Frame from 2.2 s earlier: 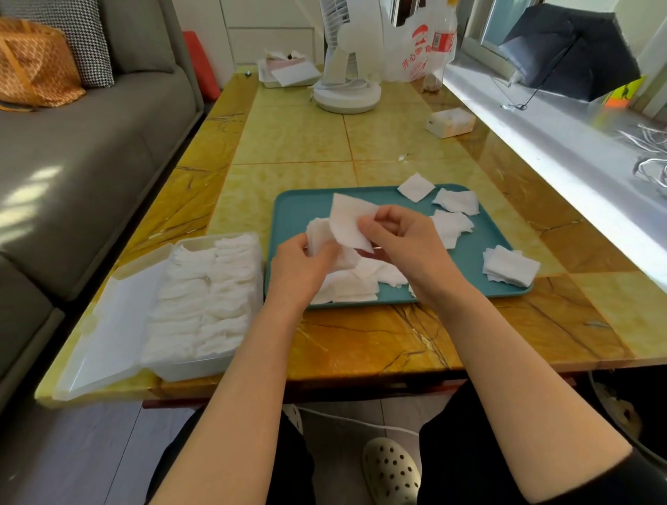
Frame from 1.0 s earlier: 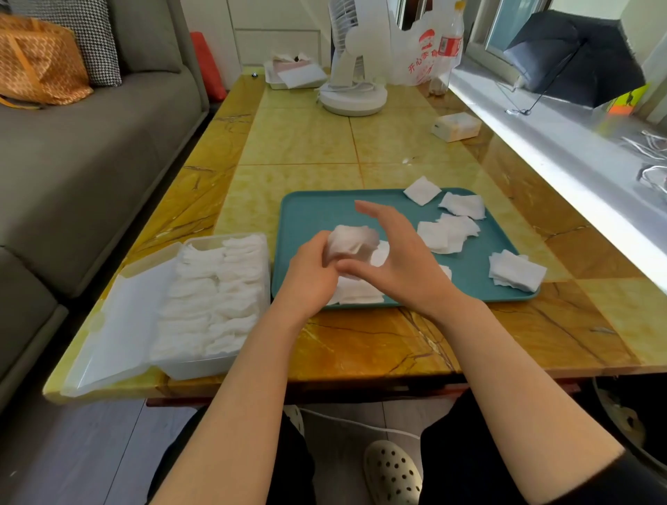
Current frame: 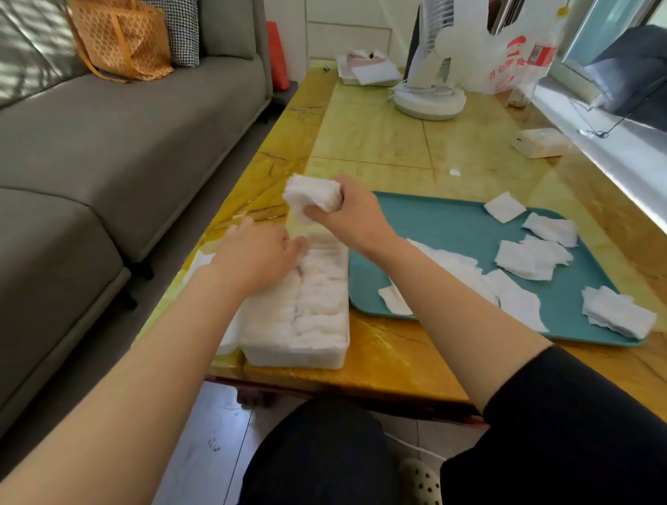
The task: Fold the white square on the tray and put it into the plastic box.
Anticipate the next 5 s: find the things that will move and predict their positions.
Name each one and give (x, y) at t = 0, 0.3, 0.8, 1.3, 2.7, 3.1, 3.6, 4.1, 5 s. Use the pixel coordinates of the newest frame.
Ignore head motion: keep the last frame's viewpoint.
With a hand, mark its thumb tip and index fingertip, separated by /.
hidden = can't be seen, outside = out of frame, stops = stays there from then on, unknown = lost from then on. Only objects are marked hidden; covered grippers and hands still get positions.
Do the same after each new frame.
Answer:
stack of white cotton squares: (312, 195) (297, 215) (282, 239) (285, 244) (298, 243) (298, 243) (298, 243) (298, 243) hidden
stack of white cotton squares: hidden hidden hidden hidden (432, 259) (437, 259) (419, 241) (422, 248) (428, 255)
white cotton square: hidden hidden hidden hidden hidden hidden (464, 284) (476, 286) (449, 240)
left hand: (300, 234)/(283, 249) (297, 235)/(288, 236) (303, 248)/(285, 257) (286, 244)/(273, 241) (430, 281)/(419, 266) (453, 262)/(440, 232) (412, 244)/(405, 260) (412, 252)/(405, 265) (435, 247)/(434, 268)
right hand: (303, 208)/(318, 196) (287, 234)/(304, 220) (302, 232)/(298, 231) (296, 241)/(310, 242) (454, 269)/(458, 248) (444, 251)/(439, 247) (459, 302)/(461, 263) (466, 272)/(469, 271) (449, 240)/(456, 242)

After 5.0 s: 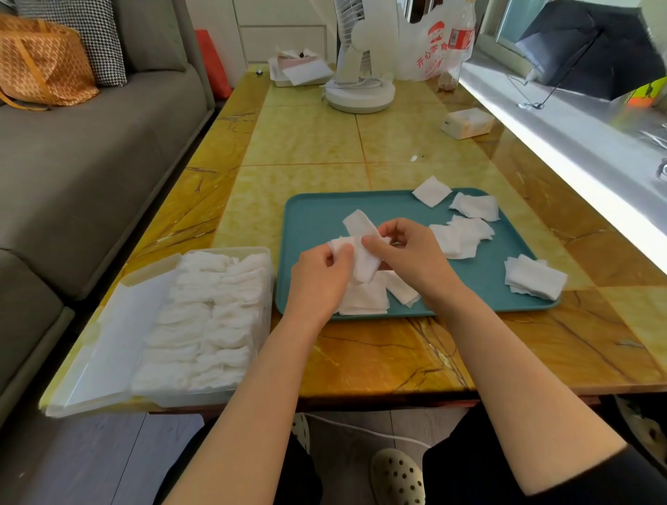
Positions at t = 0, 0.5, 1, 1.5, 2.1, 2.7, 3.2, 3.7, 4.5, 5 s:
stack of white cotton squares: (344, 253) (341, 250) (329, 242) (327, 244) (325, 240) (352, 243) (345, 244) (347, 245) (360, 248) (356, 254)
white cotton square: (363, 234) (390, 208) (356, 234) (351, 242) (349, 242) (358, 248) (350, 252) (358, 252) (365, 254) (362, 261)
left hand: (349, 243)/(353, 264) (343, 254)/(342, 258) (342, 242)/(345, 243) (346, 242)/(339, 251) (331, 245)/(332, 253) (355, 233)/(367, 246) (342, 239)/(356, 251) (339, 239)/(356, 249) (358, 234)/(376, 253) (343, 232)/(368, 244)
right hand: (363, 235)/(371, 236) (393, 207)/(392, 211) (355, 238)/(353, 237) (350, 244)/(353, 222) (355, 231)/(360, 238) (357, 237)/(365, 225) (345, 242)/(353, 230) (347, 242)/(358, 226) (365, 237)/(370, 211) (352, 244)/(344, 239)

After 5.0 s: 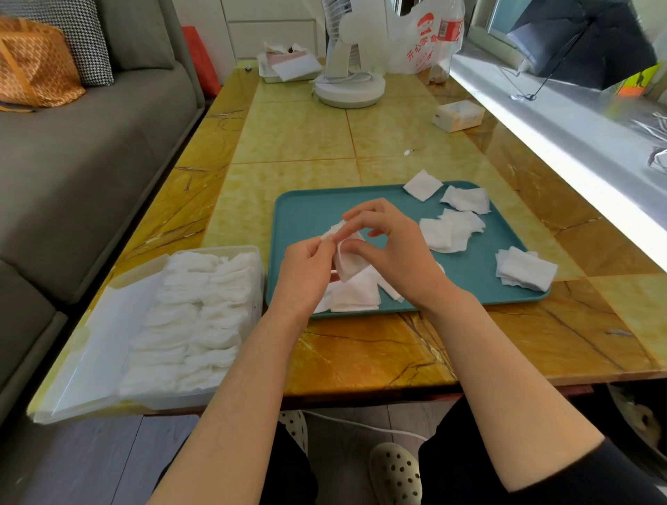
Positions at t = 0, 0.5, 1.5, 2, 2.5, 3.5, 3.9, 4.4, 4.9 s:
stack of white cotton squares: (345, 250) (348, 248) (337, 225) (339, 222) (351, 243) (332, 244) (322, 245) (319, 238) (335, 242)
white cotton square: (351, 257) (354, 253) (341, 224) (342, 222) (353, 244) hidden hidden hidden hidden
white cotton square: hidden hidden hidden hidden (355, 291) (355, 291) (358, 290) (344, 228) (338, 233)
left hand: (332, 228)/(358, 240) (338, 242)/(357, 252) (323, 236)/(343, 229) (345, 230)/(352, 226) (339, 237)/(356, 240) (325, 234)/(322, 247) (318, 234)/(312, 246) (324, 229)/(325, 234) (343, 230)/(348, 237)
right hand: (341, 241)/(333, 236) (348, 231)/(343, 228) (361, 223)/(356, 225) (357, 231)/(358, 231) (357, 226)/(355, 232) (346, 282)/(347, 256) (354, 287)/(360, 272) (352, 227)/(347, 230) (351, 233)/(357, 232)

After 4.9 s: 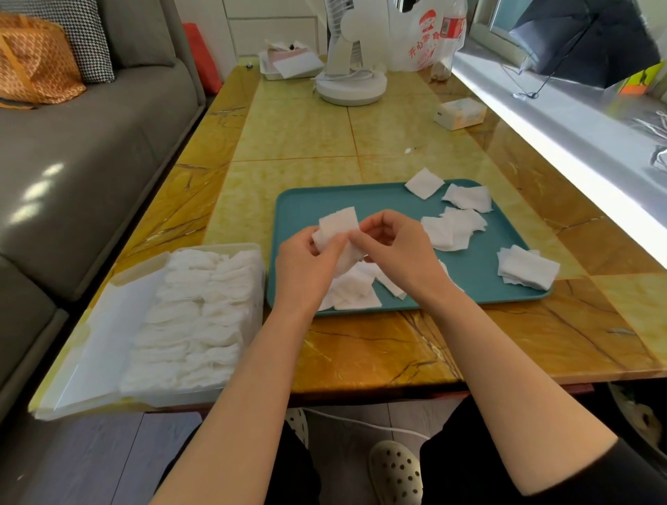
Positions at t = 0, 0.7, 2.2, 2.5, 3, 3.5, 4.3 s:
stack of white cotton squares: (337, 239) (319, 236) (322, 239) (327, 245) (327, 242) (334, 249) (329, 237)
white cotton square: (340, 231) (321, 229) (324, 232) hidden hidden hidden hidden
white cotton square: (354, 291) (348, 288) (383, 215) (339, 236) (349, 238) (347, 235) (330, 233)
left hand: (344, 228)/(349, 235) (319, 229)/(322, 232) (319, 234)/(320, 239) (330, 233)/(334, 248) (336, 228)/(342, 234) (343, 234)/(355, 238) (329, 236)/(336, 238)
right hand: (352, 231)/(358, 230) (354, 277)/(361, 268) (400, 198)/(400, 203) (352, 215)/(351, 218) (354, 225)/(358, 223) (351, 228)/(356, 227) (362, 278)/(365, 268)

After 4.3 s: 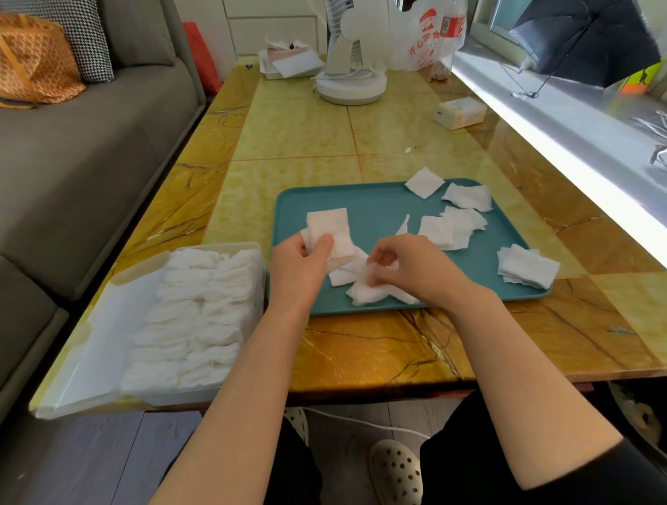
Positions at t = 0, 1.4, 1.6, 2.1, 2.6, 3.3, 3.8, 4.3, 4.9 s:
stack of white cotton squares: (329, 236) (343, 258) (345, 259) (337, 251) (323, 248) (336, 251) (354, 254) (348, 259) (348, 260)
white cotton square: (372, 283) (362, 256) (366, 258) (342, 249) (326, 246) hidden hidden hidden hidden
white cotton square: hidden hidden hidden (383, 272) (377, 257) (355, 242) (359, 246) (348, 249) (341, 252)
left hand: (330, 235)/(336, 237) (355, 254)/(349, 265) (350, 253)/(352, 267) (340, 238)/(333, 254) (321, 240)/(319, 253) (340, 240)/(343, 254) (349, 232)/(361, 250) (344, 236)/(352, 262) (340, 242)/(352, 259)
right hand: (362, 277)/(366, 267) (356, 239)/(360, 233) (356, 236)/(361, 226) (377, 238)/(381, 234) (376, 239)/(381, 236) (355, 231)/(354, 232) (360, 229)/(366, 231) (351, 236)/(347, 239) (341, 247)/(345, 243)

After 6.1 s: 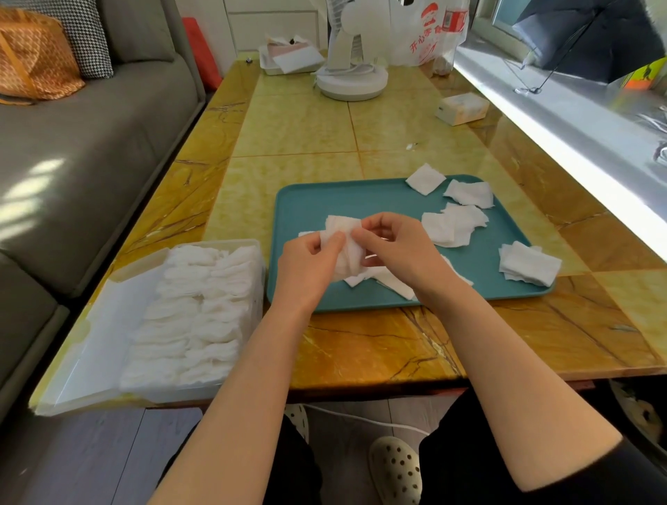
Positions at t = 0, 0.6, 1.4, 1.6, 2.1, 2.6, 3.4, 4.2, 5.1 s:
stack of white cotton squares: (342, 246) (336, 246) (341, 243) (335, 240) (345, 242) (325, 236) (319, 237) (318, 239) (332, 237)
white cotton square: (345, 250) (340, 253) (355, 240) (364, 208) (347, 236) (326, 233) hidden hidden hidden
white cotton square: hidden hidden hidden hidden hidden (353, 269) (354, 268) (347, 212) (334, 234)
left hand: (343, 229)/(343, 249) (337, 228)/(329, 256) (342, 224)/(336, 249) (333, 222)/(335, 245) (326, 203)/(348, 243) (321, 228)/(324, 240) (314, 229)/(317, 242) (314, 230)/(320, 242) (333, 238)/(338, 237)
right hand: (352, 228)/(353, 229) (333, 234)/(342, 233) (356, 223)/(360, 229) (368, 201)/(367, 206) (350, 223)/(357, 232) (348, 254)/(353, 235) (348, 255)/(351, 253) (360, 206)/(351, 210) (354, 261)/(362, 251)

